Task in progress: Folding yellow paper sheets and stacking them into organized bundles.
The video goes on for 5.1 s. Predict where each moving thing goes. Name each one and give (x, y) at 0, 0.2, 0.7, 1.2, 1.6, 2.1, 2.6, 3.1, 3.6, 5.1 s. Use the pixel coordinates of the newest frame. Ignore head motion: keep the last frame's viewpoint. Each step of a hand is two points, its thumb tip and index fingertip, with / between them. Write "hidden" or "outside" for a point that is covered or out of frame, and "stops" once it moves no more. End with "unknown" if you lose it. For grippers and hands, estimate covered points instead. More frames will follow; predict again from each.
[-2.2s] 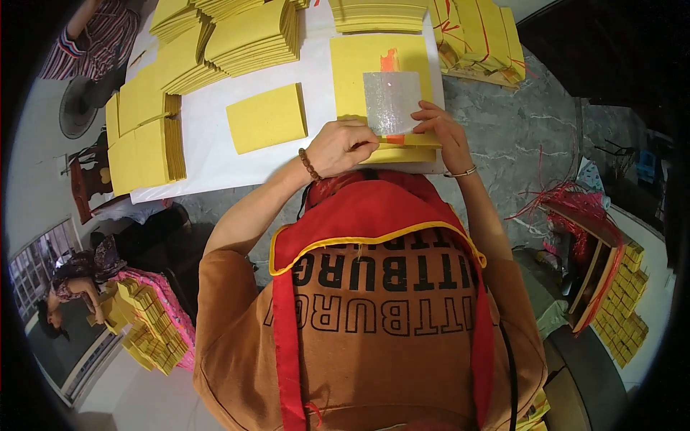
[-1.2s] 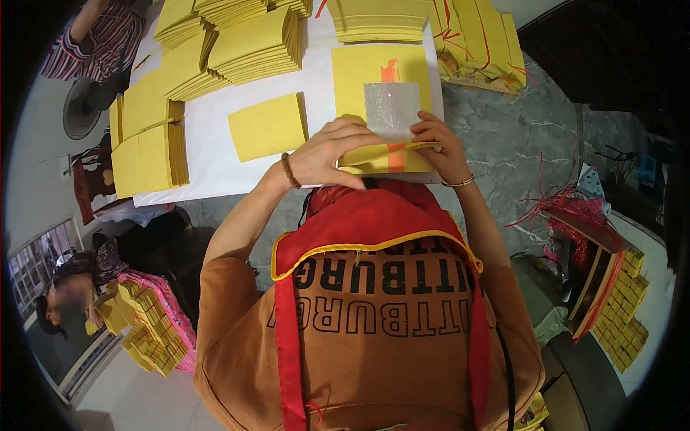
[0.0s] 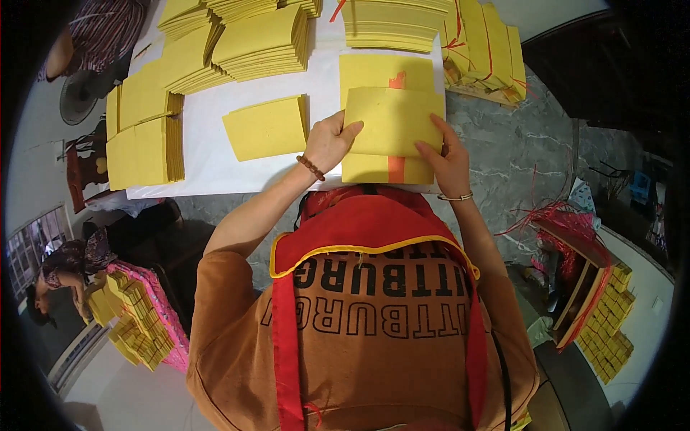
yellow paper sheets with silver foil: (394, 122) (392, 120) (392, 118) (392, 119) (394, 120) (390, 124) (256, 135) (272, 129) (263, 126) (263, 126)
left hand: (359, 125)/(354, 125) (359, 121)/(359, 116) (360, 120)/(355, 119) (401, 146)/(403, 115) (399, 148)/(402, 116) (401, 148)/(414, 121) (264, 154)/(269, 131) (276, 156)/(288, 127) (370, 180)/(384, 160) (372, 186)/(389, 165)
right hand: (419, 143)/(429, 121) (419, 143)/(428, 122) (417, 140)/(426, 121) (417, 143)/(427, 123) (392, 182)/(403, 148) (465, 147)/(466, 121) (461, 139)/(454, 120) (431, 150)/(426, 138) (413, 154)/(411, 146) (417, 160)/(417, 148)

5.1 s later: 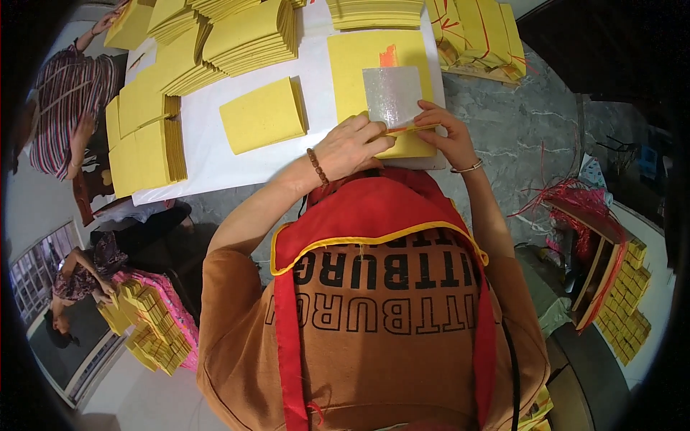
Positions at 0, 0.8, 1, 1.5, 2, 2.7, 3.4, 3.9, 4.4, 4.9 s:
yellow paper sheets with silver foil: (382, 91) (382, 90) (381, 90) (383, 88) (385, 89) (388, 96) (393, 99) (417, 79) (400, 91) (404, 88)
left hand: (374, 166)/(390, 143) (375, 153)/(392, 142) (374, 165)/(393, 144) (376, 143)/(380, 136) (350, 140)/(358, 107) (352, 133)/(362, 113) (363, 140)/(366, 123) (370, 143)/(393, 111) (336, 87)/(314, 32) (338, 85)/(325, 44)
right hand: (419, 136)/(418, 125) (422, 132)/(418, 121) (421, 131)/(418, 121) (426, 130)/(421, 116) (423, 126)/(420, 115) (423, 134)/(424, 105) (466, 118)/(456, 109) (454, 126)/(457, 105) (440, 131)/(447, 102) (447, 124)/(451, 103)

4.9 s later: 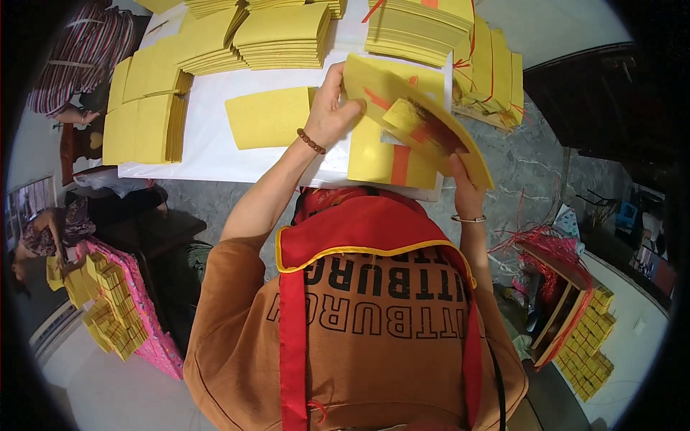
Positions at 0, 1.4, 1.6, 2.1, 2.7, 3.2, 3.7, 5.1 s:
yellow paper sheets with silver foil: (417, 122) (405, 136) (405, 128) (400, 122) (399, 122) (400, 122) (400, 125) (269, 122)
left hand: (360, 105)/(358, 64) (366, 151)/(366, 143) (364, 141)/(359, 141) (366, 131)/(367, 128) (367, 127)/(356, 114) (409, 142)/(415, 114) (405, 146)/(412, 120) (276, 140)/(289, 118)
right hand: (449, 162)/(456, 144) (424, 171)/(425, 157) (426, 149)/(433, 130) (423, 145)/(430, 128) (422, 144)/(430, 126) (421, 142)/(428, 126) (392, 180)/(404, 148) (441, 149)/(437, 136)

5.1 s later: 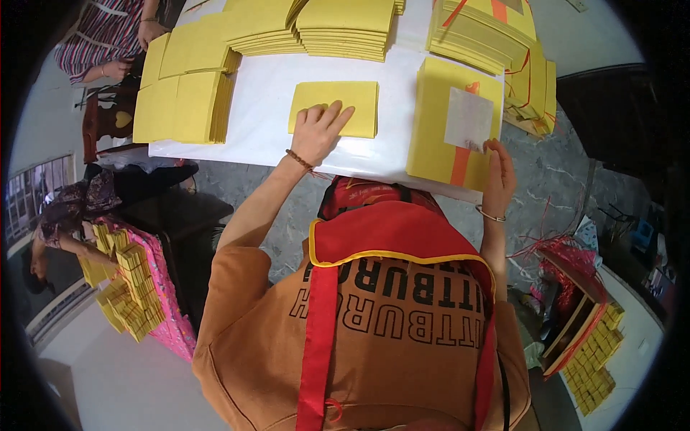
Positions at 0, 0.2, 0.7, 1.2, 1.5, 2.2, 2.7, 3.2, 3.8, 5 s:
yellow paper sheets with silver foil: (458, 122) (458, 122) (458, 122) (458, 122) (457, 125) (458, 120) (457, 118) (460, 115) (457, 155) (454, 131)
left hand: (335, 128)/(352, 107) (338, 138)/(355, 111) (349, 139)/(351, 111) (391, 135)/(389, 122) (436, 176)/(445, 161) (442, 162)/(437, 157) (436, 160)/(434, 158) (436, 161)/(433, 154) (414, 170)/(432, 164) (430, 123)/(423, 116)
right hand: (496, 154)/(492, 142) (490, 160)/(489, 149) (490, 161)/(491, 149) (475, 158)/(474, 147) (476, 155)/(473, 147) (494, 149)/(475, 149) (494, 149)/(475, 149) (473, 160)/(473, 147) (471, 192)/(469, 179) (474, 148)/(485, 131)

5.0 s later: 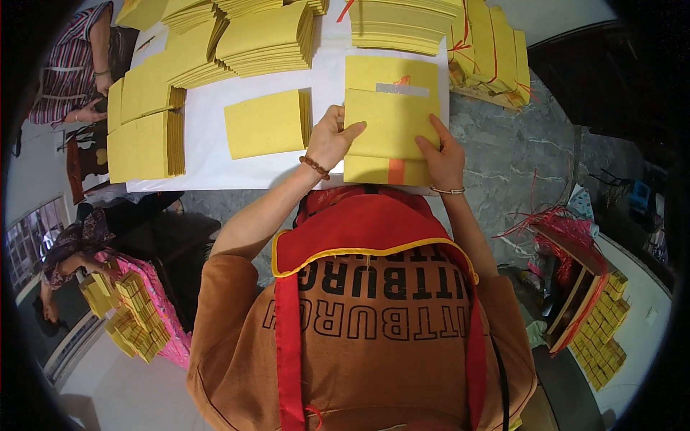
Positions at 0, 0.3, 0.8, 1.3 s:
left hand: (362, 123)/(357, 116) (395, 140)/(396, 112) (399, 152)/(406, 121) (402, 149)/(418, 124)
right hand: (418, 139)/(430, 117) (418, 140)/(431, 119) (387, 183)/(403, 148) (444, 153)/(437, 135)

